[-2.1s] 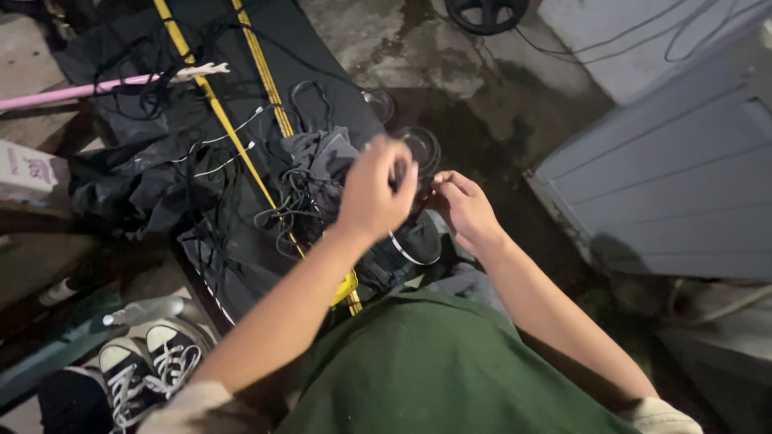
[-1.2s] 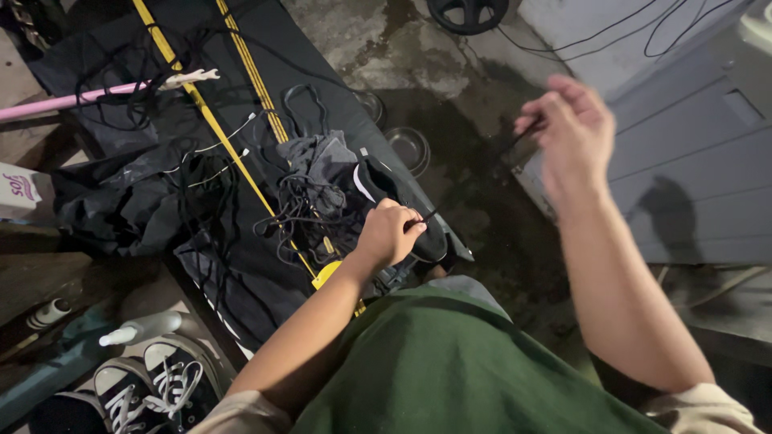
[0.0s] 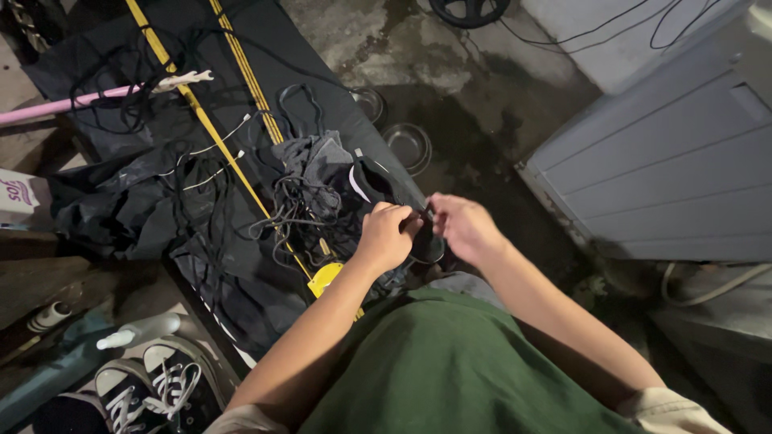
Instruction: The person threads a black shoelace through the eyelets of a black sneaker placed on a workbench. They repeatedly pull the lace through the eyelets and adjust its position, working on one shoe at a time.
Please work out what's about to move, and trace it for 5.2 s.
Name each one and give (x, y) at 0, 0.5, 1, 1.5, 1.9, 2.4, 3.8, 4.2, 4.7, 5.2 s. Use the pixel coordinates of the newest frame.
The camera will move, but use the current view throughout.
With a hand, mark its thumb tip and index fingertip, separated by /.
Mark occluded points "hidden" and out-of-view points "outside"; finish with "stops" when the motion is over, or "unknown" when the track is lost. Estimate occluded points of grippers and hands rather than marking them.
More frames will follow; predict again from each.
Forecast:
black shoelace: (425, 217) (431, 227) (419, 223) (460, 188) (525, 161) (436, 233) (452, 201) (507, 168) (546, 164) (565, 190)
left hand: (419, 224)/(415, 220) (419, 222)/(416, 218) (419, 223)/(414, 219) (420, 226)/(417, 221) (421, 230)/(417, 228) (423, 228)/(419, 225) (422, 229)/(420, 227) (424, 233)/(422, 231) stops
right hand: (439, 195)/(433, 202) (445, 218)/(442, 231) (428, 209)/(422, 217) (536, 120)/(523, 131) (674, 60)/(657, 69) (457, 231)/(451, 236) (496, 148)/(494, 152) (601, 84)/(594, 91) (710, 49)/(706, 57) (711, 84)/(702, 88)

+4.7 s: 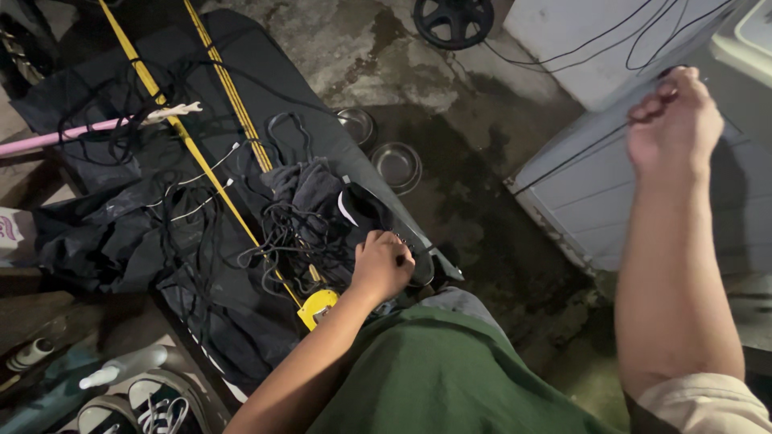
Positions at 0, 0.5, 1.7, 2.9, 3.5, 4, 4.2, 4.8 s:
black sneaker with white sole: (385, 233) (384, 229) (387, 231) (401, 214) (408, 224) (407, 229) (406, 229) (402, 238)
black shoelace: (531, 184) (551, 211) (407, 238) (414, 234) (418, 236) (404, 240) (382, 245) (372, 258)
left hand: (410, 261)/(407, 260) (410, 261)/(406, 259) (402, 244)/(400, 236) (408, 242)/(408, 239) (406, 242)/(407, 240) (385, 245)/(384, 243) (342, 254)/(340, 253) (230, 298)/(224, 294)
right hand: (684, 72)/(681, 80) (687, 107)/(678, 110) (417, 233)/(416, 243) (416, 238)/(422, 247) (415, 246)/(428, 245) (418, 242)/(427, 249) (416, 243)/(428, 247) (423, 221)/(435, 228)

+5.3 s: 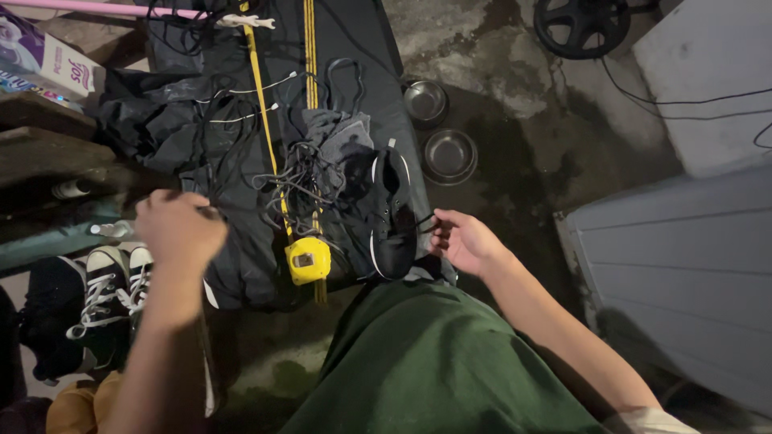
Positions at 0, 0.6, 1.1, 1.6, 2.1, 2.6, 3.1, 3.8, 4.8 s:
black shoelace: (386, 225) (406, 234) (410, 233) (410, 230) (406, 230) (403, 233) (402, 233) (398, 229) (349, 222)
left hand: (213, 211)/(208, 201) (380, 232)/(373, 224) (372, 225)/(366, 224) (372, 222)/(368, 223) (366, 221)/(362, 222) (366, 220)/(367, 222) (370, 224)/(371, 227) (353, 222)/(358, 227) (309, 219)/(310, 222)
right hand: (439, 212)/(439, 223) (447, 218)/(442, 225) (453, 220)/(451, 210) (449, 228)/(443, 207) (446, 218)/(434, 209) (440, 220)/(429, 212) (428, 226)/(422, 219) (426, 217)/(421, 213) (400, 206)/(402, 187)

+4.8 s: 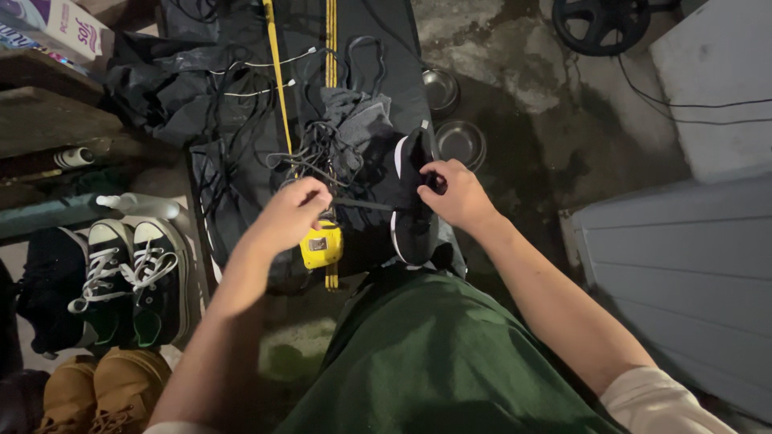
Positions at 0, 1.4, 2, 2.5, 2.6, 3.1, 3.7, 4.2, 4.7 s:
black shoelace: (368, 205) (471, 255) (415, 209) (408, 182) (409, 178) (410, 182) (437, 219) (447, 207) (458, 202)
left hand: (328, 199)/(328, 202) (467, 256)/(471, 250) (397, 206)/(390, 200) (402, 179)/(402, 169) (390, 183)/(390, 166) (347, 188)/(337, 186) (381, 214)/(388, 206) (401, 231)/(400, 219) (446, 214)/(443, 197)
right hand: (420, 192)/(424, 173) (479, 227)/(469, 241) (439, 216)/(439, 198) (414, 185)/(405, 194) (423, 178)/(417, 184) (473, 177)/(472, 188) (489, 214)/(487, 221) (508, 201)/(504, 207) (474, 195)/(473, 205)

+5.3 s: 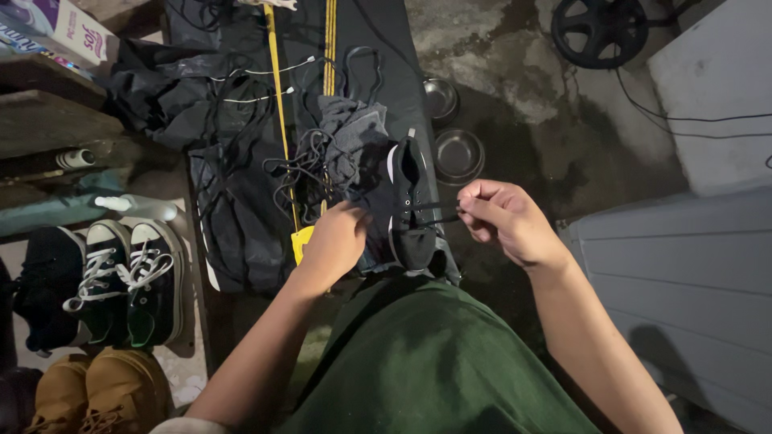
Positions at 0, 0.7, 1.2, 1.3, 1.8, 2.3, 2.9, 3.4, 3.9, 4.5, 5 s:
black sneaker with white sole: (411, 203) (411, 203) (411, 203) (411, 203) (411, 203) (411, 201) (407, 204) (405, 205) (395, 204) (378, 212) (406, 209)
black shoelace: (428, 215) (419, 224) (404, 231) (406, 226) (400, 223) (401, 224) (399, 208) (374, 208) (356, 203) (394, 213) (423, 213)
left hand: (364, 223)/(369, 220) (357, 216)/(355, 211) (393, 216)/(390, 214) (395, 217)/(392, 216) (394, 218)/(389, 215) (396, 221)/(394, 217) (393, 194)/(403, 179) (361, 190)/(366, 189) (335, 181)/(320, 187) (375, 210)/(394, 177) (406, 203)/(405, 206)
right hand: (466, 201)/(466, 208) (472, 227)/(471, 232) (425, 246)/(420, 244) (421, 232)/(415, 222) (410, 226)/(403, 223) (404, 224)/(401, 221) (406, 225)/(404, 218) (407, 226)/(407, 216) (405, 223)/(407, 216) (406, 227)/(410, 219) (439, 206)/(442, 204)

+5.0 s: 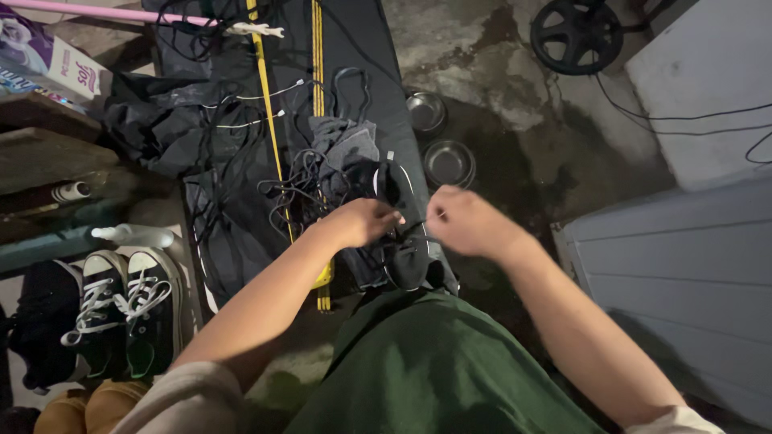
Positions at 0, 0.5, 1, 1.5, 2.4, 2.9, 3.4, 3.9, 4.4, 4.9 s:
black shoelace: (415, 227) (467, 224) (424, 234) (416, 232) (426, 234) (422, 242) (428, 234) (442, 224) (430, 229) (449, 217)
left hand: (398, 217)/(397, 220) (395, 207)/(398, 225) (397, 207)/(399, 224) (397, 205)/(401, 219) (406, 196)/(397, 231) (401, 198)/(400, 229) (409, 198)/(391, 234) (405, 194)/(397, 230) (401, 211)/(395, 199) (398, 219)/(391, 205)
right hand: (431, 219)/(433, 216) (540, 200)/(538, 202) (443, 240)/(441, 222) (432, 242)/(424, 238) (439, 240)/(439, 233) (426, 246)/(429, 237) (449, 230)/(447, 222) (477, 216)/(480, 213) (450, 220)/(453, 235) (486, 194)/(483, 208)

